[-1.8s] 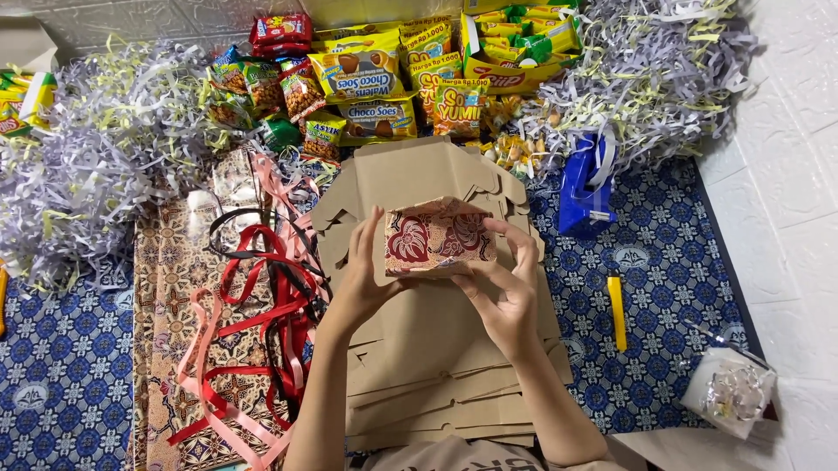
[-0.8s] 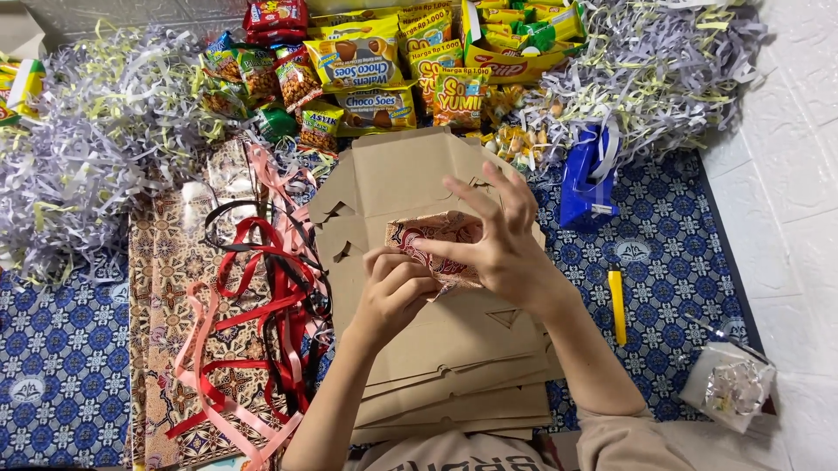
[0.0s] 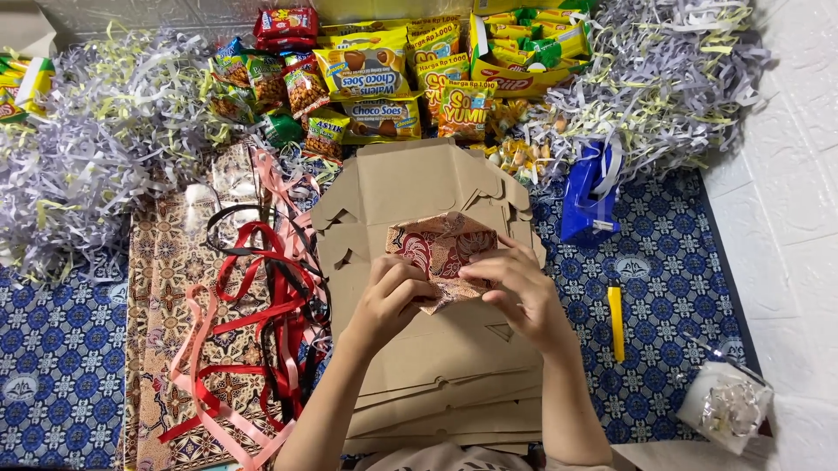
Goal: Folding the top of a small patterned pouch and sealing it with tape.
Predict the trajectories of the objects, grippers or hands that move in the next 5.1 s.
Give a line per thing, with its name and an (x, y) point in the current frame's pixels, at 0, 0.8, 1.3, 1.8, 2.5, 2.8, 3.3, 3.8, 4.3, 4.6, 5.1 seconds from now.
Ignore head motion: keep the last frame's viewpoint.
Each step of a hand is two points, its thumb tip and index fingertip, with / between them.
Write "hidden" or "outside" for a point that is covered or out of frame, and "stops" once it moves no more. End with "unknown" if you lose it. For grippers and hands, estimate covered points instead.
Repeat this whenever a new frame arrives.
small batik-patterned pouch: (441, 258) (440, 251) (441, 240) (440, 240) (438, 241) (439, 240) (443, 241) (442, 238) stops
left hand: (441, 293)/(433, 292) (443, 282)/(431, 285) (451, 276)/(438, 277) (447, 273)/(430, 277) (435, 270)/(423, 277) (436, 271)/(427, 270) (414, 278)/(408, 264) (409, 269)/(406, 267) (436, 262)/(428, 253) (433, 259)/(427, 258) (451, 265)/(445, 258)
right hand: (482, 303)/(463, 276) (473, 292)/(483, 251) (478, 279)/(479, 249) (474, 284)/(476, 252) (476, 275)/(476, 267) (477, 266)/(477, 270) (481, 267)/(482, 271) (481, 266)/(484, 268) (483, 264)/(485, 267) (480, 268)/(484, 269) (468, 263)/(473, 253)

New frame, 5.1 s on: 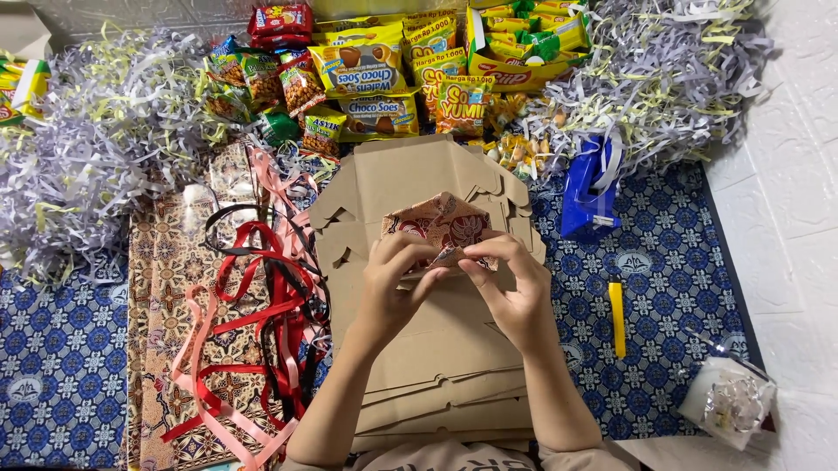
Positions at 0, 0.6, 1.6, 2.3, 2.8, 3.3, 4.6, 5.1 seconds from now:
left hand: (446, 265)/(440, 257) (444, 266)/(422, 250) (424, 240)/(396, 210) (420, 237)/(405, 214) (408, 248)/(407, 224) (406, 256)/(418, 237) (406, 253)/(418, 245) (409, 249)/(413, 247)
right hand: (463, 263)/(468, 253) (454, 268)/(453, 264) (447, 232)/(462, 241) (446, 235)/(433, 214) (452, 241)/(422, 234) (437, 248)/(415, 247) (439, 279)/(441, 226) (431, 282)/(437, 234)

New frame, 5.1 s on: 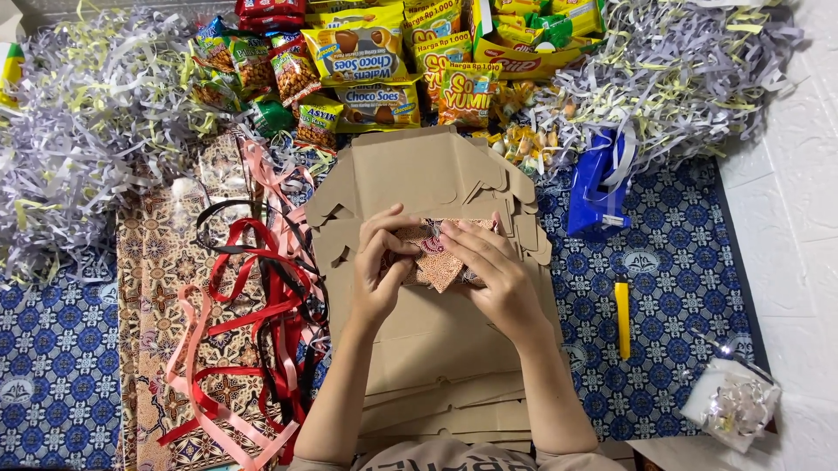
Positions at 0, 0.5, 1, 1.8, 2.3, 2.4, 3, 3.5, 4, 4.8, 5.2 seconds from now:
left hand: (411, 255)/(414, 253) (407, 261)/(423, 271) (408, 260)/(425, 270) (407, 252)/(424, 266) (406, 255)/(425, 266) (405, 254)/(425, 265) (402, 256)/(424, 269) (399, 252)/(408, 239) (439, 280)/(435, 269) stops
right hand: (433, 287)/(440, 239) (463, 277)/(488, 212) (488, 236)/(479, 196) (460, 289)/(466, 237) (439, 277)/(431, 279) (442, 277)/(431, 281) (432, 283)/(431, 275) (433, 284)/(431, 282) (436, 282)/(437, 278) (629, 213)/(621, 210) (617, 199)/(611, 209)

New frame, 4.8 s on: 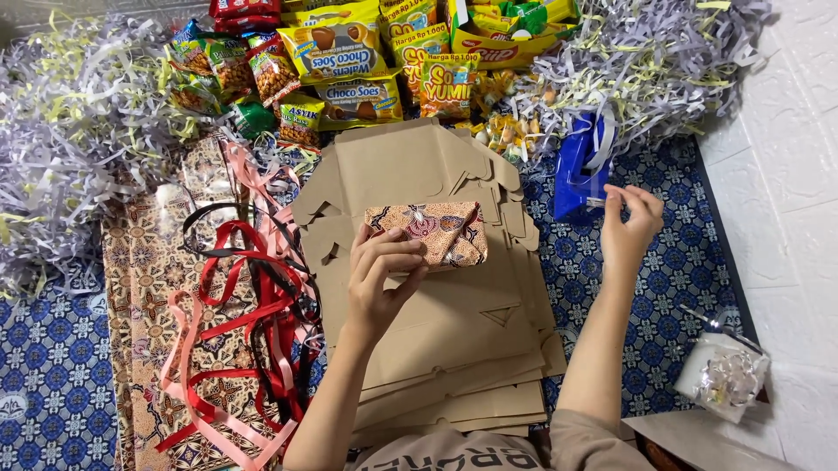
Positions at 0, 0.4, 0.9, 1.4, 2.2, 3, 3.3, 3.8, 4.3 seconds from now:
blue tape dispenser: (581, 167) (581, 167) (585, 169) (586, 169) (562, 189) (558, 183) stops
right hand: (613, 194)/(605, 191) (601, 181)/(596, 191) (636, 167)/(609, 156) (592, 179)/(628, 166) (538, 227)/(581, 212) (571, 197)/(567, 208) (573, 194)/(570, 206) (583, 210)/(575, 221) (571, 232)/(566, 239)

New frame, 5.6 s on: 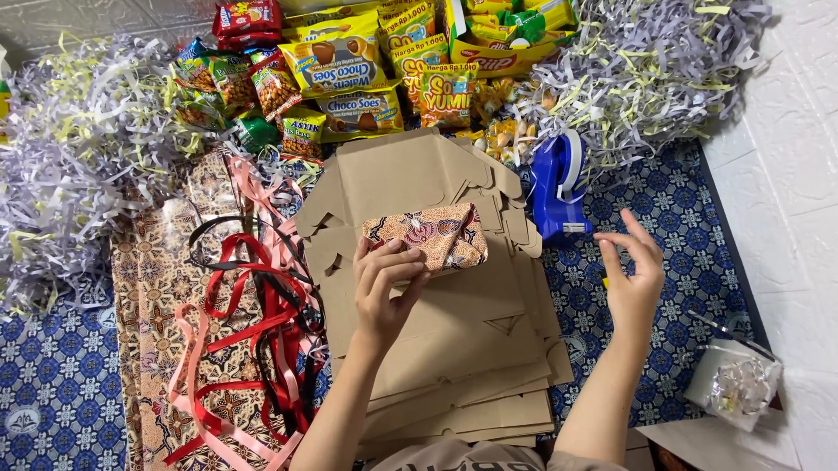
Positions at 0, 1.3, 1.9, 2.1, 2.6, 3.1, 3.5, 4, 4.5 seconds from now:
piece of clear tape: (589, 235) (460, 252) (423, 245) hidden hidden hidden hidden hidden hidden
left hand: (429, 270)/(420, 267) (431, 273)/(424, 266) (431, 273)/(411, 241) (432, 272)/(412, 242) (430, 272)/(427, 257) (428, 274)/(430, 261) stops
right hand: (605, 238)/(597, 235) (464, 285)/(473, 255) (433, 264)/(427, 236) (431, 259)/(422, 243) (435, 262)/(427, 251) (448, 267)/(446, 249) (444, 277)/(444, 261) (444, 270)/(443, 269) (437, 268)/(443, 265)

